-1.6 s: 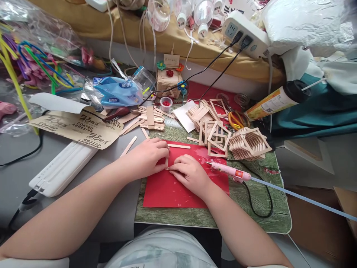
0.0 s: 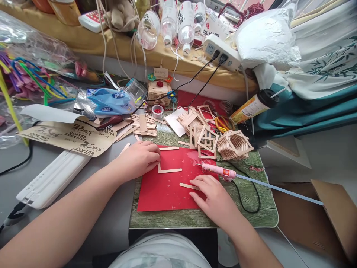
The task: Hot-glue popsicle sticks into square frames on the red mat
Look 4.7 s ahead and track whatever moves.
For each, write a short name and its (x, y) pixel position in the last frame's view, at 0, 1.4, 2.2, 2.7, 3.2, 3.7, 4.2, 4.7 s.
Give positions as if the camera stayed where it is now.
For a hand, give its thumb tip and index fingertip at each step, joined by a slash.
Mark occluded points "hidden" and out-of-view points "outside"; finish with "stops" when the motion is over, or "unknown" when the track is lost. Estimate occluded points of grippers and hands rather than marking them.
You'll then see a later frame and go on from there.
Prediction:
single popsicle stick: (190, 186) (191, 179) (189, 179) (184, 173) (182, 169) (173, 163) (173, 166) (174, 166)
left hand: (158, 160)/(158, 162) (156, 176)/(164, 155) (152, 158)/(155, 163) (161, 162)/(162, 161) (158, 154)/(154, 156) (154, 156)/(150, 157) (154, 156)/(150, 159) (169, 175)/(176, 154)
right hand: (194, 190)/(189, 184) (195, 186)/(192, 184) (193, 188)/(188, 182) (190, 184)/(181, 175) (186, 183)/(178, 171) (177, 177)/(170, 166) stops

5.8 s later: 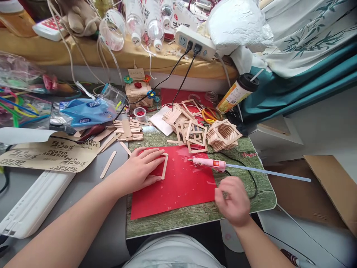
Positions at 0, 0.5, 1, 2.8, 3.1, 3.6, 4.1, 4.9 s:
light pink hot glue pen with long glue stick: (209, 163) (209, 167) (211, 165) (187, 168) (186, 169) (204, 161) (190, 183) (187, 186)
left hand: (161, 178)/(167, 161) (161, 186)/(168, 178) (160, 190)/(171, 179) (159, 189)/(169, 181) (158, 189)/(169, 181) (159, 189)/(167, 180) (159, 188)/(167, 181) (158, 186)/(167, 181)
right hand: (214, 187)/(216, 187) (212, 175)/(209, 168) (207, 170)/(202, 165) (185, 171)/(191, 176) (184, 171)/(190, 177) (198, 167)/(196, 161) (187, 188)/(190, 189) (182, 188)/(193, 192)

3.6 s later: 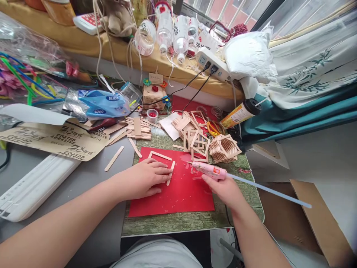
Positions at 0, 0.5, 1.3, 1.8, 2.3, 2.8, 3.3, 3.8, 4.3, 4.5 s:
light pink hot glue pen with long glue stick: (209, 169) (193, 188) (189, 191) (189, 190) (192, 191) (192, 188) (204, 188) (190, 192) stops
right hand: (202, 174)/(199, 168) (188, 193)/(190, 194) (184, 192)/(194, 197) (186, 191)/(197, 197) (185, 190)/(196, 198) (188, 189)/(195, 196) (199, 191)/(198, 192) (188, 196)/(195, 199) (187, 194)/(195, 199) (186, 194)/(194, 199)

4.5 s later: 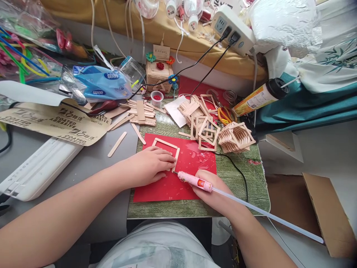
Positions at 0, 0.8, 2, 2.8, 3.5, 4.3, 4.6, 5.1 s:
light pink hot glue pen with long glue stick: (195, 181) (200, 178) (220, 164) stops
left hand: (166, 173)/(176, 170) (167, 172)/(178, 168) (171, 148)/(173, 146) (172, 146)/(172, 146) (172, 146)/(172, 147) stops
right hand: (192, 183)/(200, 189) (197, 180)/(201, 184) (188, 176)/(178, 167) (185, 168)/(173, 160) (184, 165)/(176, 151) (183, 170)/(175, 163) (178, 169)/(173, 165) (180, 169)/(173, 165)

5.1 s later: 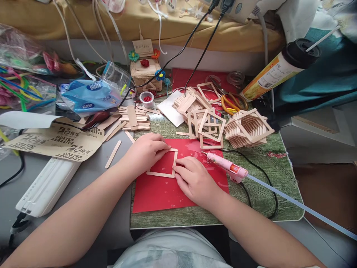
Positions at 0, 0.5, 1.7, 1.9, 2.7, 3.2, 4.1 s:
left hand: (168, 148)/(168, 152) (167, 149)/(168, 150) (169, 150)/(172, 150) (170, 151)/(172, 151) (148, 174)/(151, 156) (145, 174)/(146, 157) (150, 155)/(149, 152)
right hand: (178, 174)/(171, 170) (176, 175)/(172, 171) (176, 176)/(169, 169) (175, 177)/(169, 168) (173, 178)/(169, 169) (171, 173)/(166, 153) (173, 172)/(168, 156)

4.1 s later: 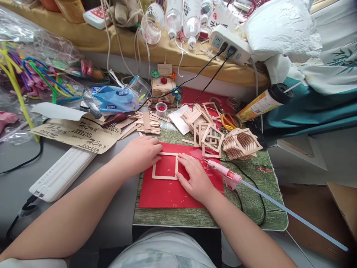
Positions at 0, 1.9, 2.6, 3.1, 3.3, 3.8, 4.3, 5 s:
popsicle stick frame: (166, 166) (181, 147) (169, 127) (187, 141) (187, 152) (143, 88) (184, 137) (178, 135)
single popsicle stick: (177, 167) (196, 149) (183, 124) (201, 143) (201, 160) (152, 80) (199, 139) (192, 137)
left hand: (160, 156)/(158, 154) (175, 156)/(167, 158) (167, 140)/(162, 144) (172, 151)/(165, 153) (172, 159)/(164, 163) (143, 117)/(143, 124) (174, 153)/(166, 153) (165, 144)/(162, 144)
right hand: (179, 173)/(176, 159) (191, 158)/(192, 156) (173, 177)/(172, 187) (189, 160)/(183, 154) (200, 157)/(190, 147) (163, 194)/(160, 200) (193, 154)/(191, 152) (187, 151)/(186, 152)

